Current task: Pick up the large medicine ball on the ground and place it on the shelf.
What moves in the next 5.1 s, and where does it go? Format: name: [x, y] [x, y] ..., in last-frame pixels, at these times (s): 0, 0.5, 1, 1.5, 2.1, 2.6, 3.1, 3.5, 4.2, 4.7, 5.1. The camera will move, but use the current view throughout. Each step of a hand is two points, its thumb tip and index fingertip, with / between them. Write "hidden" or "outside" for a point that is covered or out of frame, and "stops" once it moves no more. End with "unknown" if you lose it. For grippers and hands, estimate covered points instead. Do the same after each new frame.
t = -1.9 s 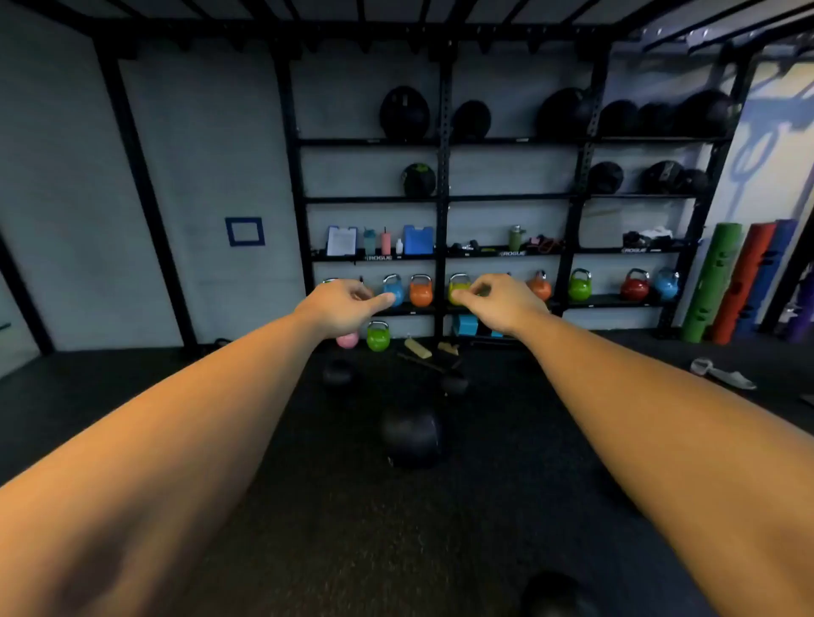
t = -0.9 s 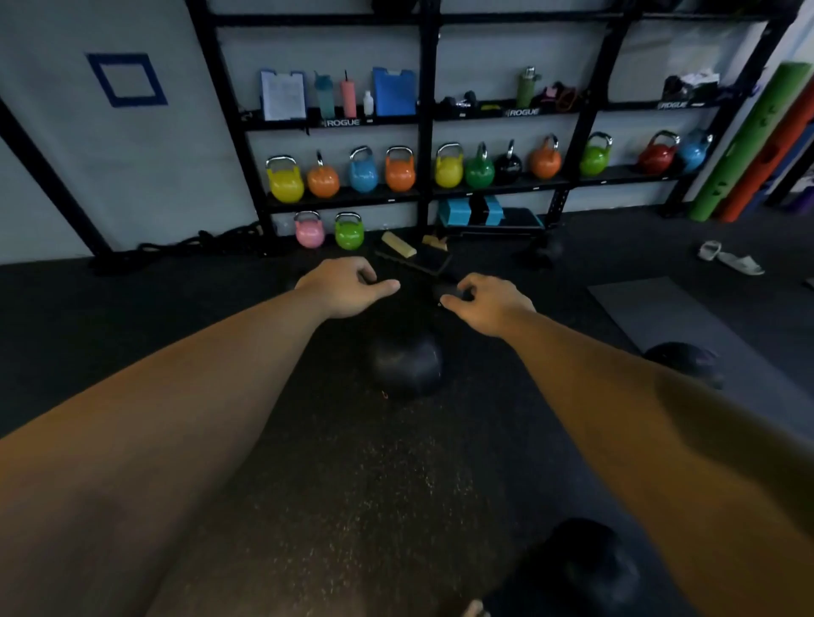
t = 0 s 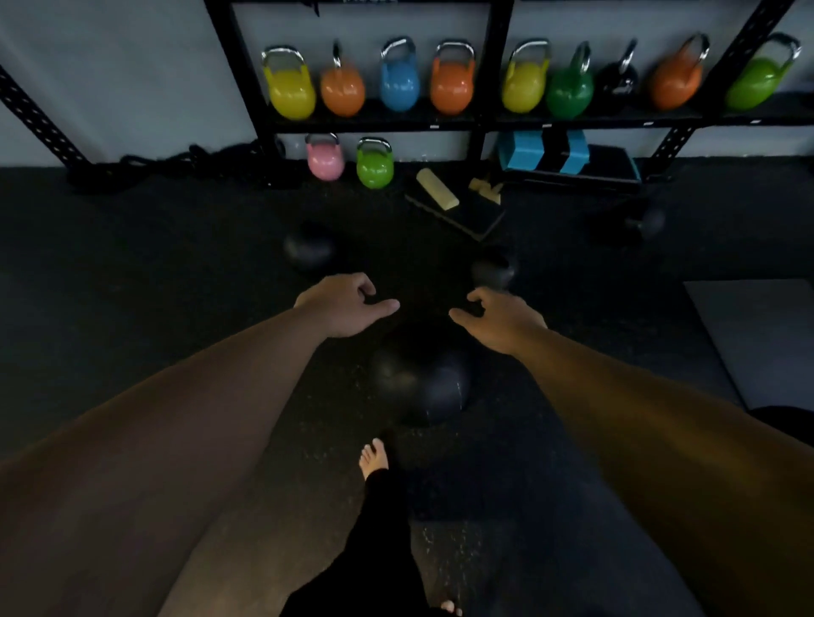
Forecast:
large black medicine ball: [421, 371] [421, 371] [421, 371] [417, 377] [361, 224] outside outside outside outside outside outside
left hand: [401, 299]/[379, 293] [416, 285]/[399, 291] [408, 318]/[390, 335] [392, 324]/[381, 345] [327, 198]/[309, 211] outside outside outside outside outside outside
right hand: [447, 310]/[467, 296] [443, 295]/[458, 297] [430, 322]/[443, 326] [427, 324]/[438, 328] [381, 201]/[399, 188] outside outside outside outside outside outside

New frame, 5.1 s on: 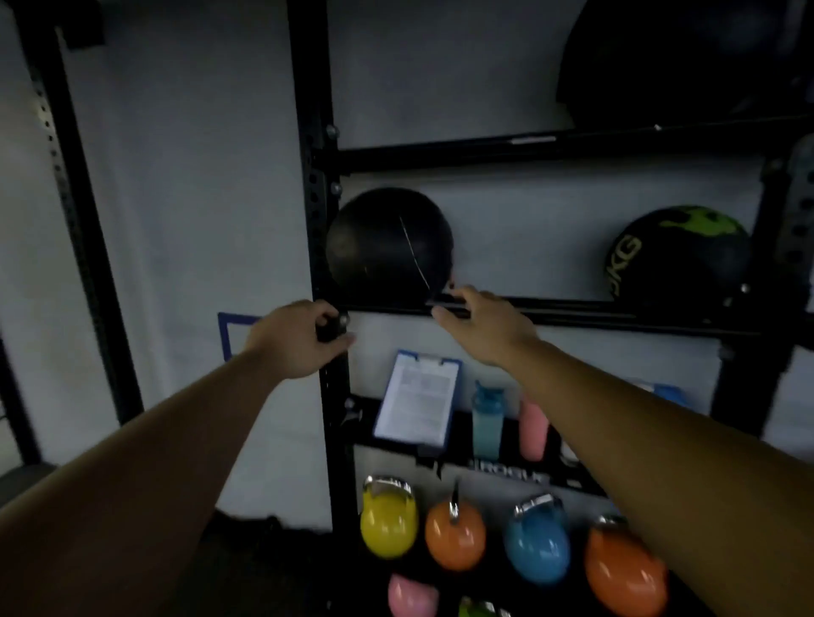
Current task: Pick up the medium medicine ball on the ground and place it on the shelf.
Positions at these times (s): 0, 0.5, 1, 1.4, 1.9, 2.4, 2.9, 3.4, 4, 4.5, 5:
medium medicine ball with red laces: outside outside outside outside outside outside outside [275, 471] [152, 202] [296, 89] [371, 115]
left hand: [354, 335]/[338, 314] outside/[249, 580] outside outside outside outside outside [268, 449]/[274, 435] [171, 193]/[192, 166] [277, 62]/[272, 48] [341, 97]/[332, 85]
right hand: [435, 310]/[453, 292] [357, 594]/[392, 540] outside outside outside outside outside [311, 455]/[353, 429] [233, 186]/[302, 152] [316, 38]/[362, 12] [370, 96]/[403, 69]

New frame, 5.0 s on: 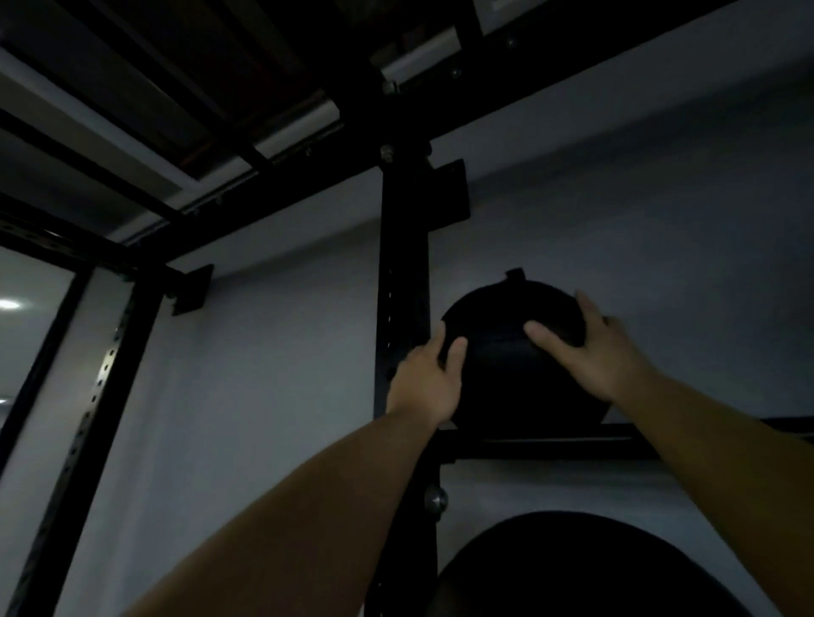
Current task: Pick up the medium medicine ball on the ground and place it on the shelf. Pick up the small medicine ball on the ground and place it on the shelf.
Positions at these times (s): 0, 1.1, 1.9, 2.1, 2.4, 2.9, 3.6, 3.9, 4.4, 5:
medium medicine ball with red laces: [524, 360] [506, 344] stops

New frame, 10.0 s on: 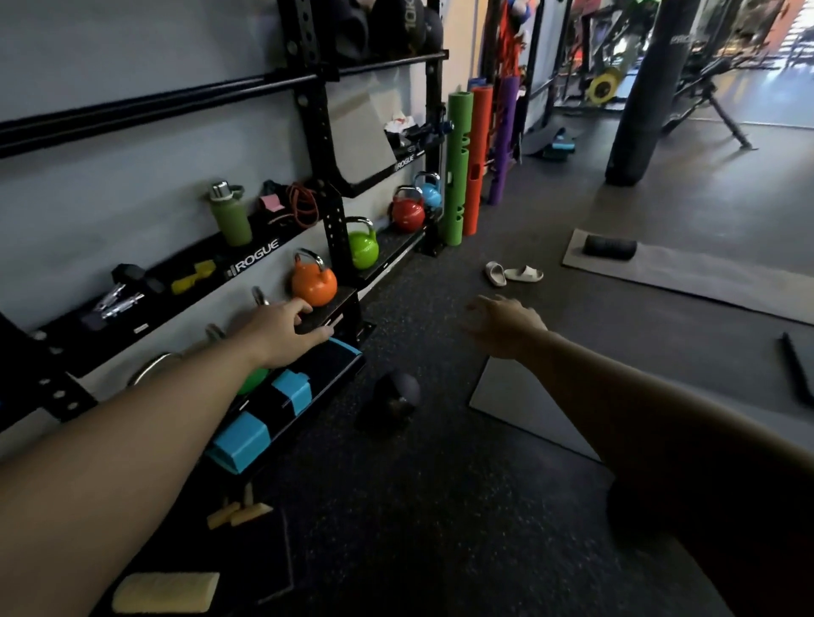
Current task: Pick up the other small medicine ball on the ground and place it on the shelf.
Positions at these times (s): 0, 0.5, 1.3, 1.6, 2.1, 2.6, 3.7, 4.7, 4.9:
small black medicine ball: [397, 394] [397, 394] [397, 394] [397, 394] [401, 387] [383, 295] [237, 34] outside outside
left hand: [335, 326]/[312, 308] [357, 295]/[341, 292] [375, 328]/[364, 339] [374, 368]/[366, 379] [379, 369]/[377, 390] [363, 278]/[353, 292] outside outside outside
right hand: [455, 324]/[466, 309] [434, 293]/[446, 287] [415, 323]/[421, 325] [400, 359]/[405, 360] [396, 360]/[401, 367] [383, 267]/[385, 272] outside outside [56, 37]/[40, 23]

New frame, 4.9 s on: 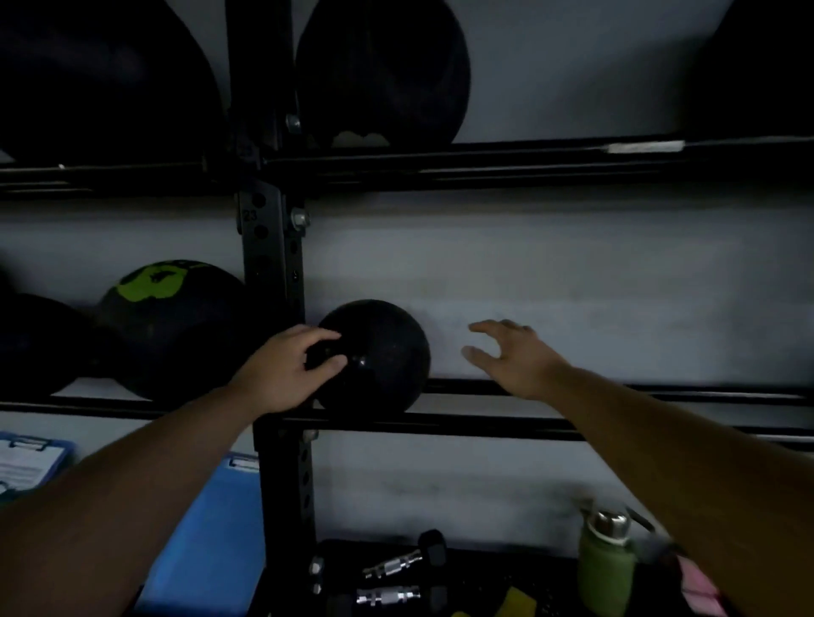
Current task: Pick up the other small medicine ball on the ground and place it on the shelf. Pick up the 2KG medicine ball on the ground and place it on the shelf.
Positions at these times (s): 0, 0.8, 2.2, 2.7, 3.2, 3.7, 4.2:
left hand: [345, 362]/[341, 341] outside unknown

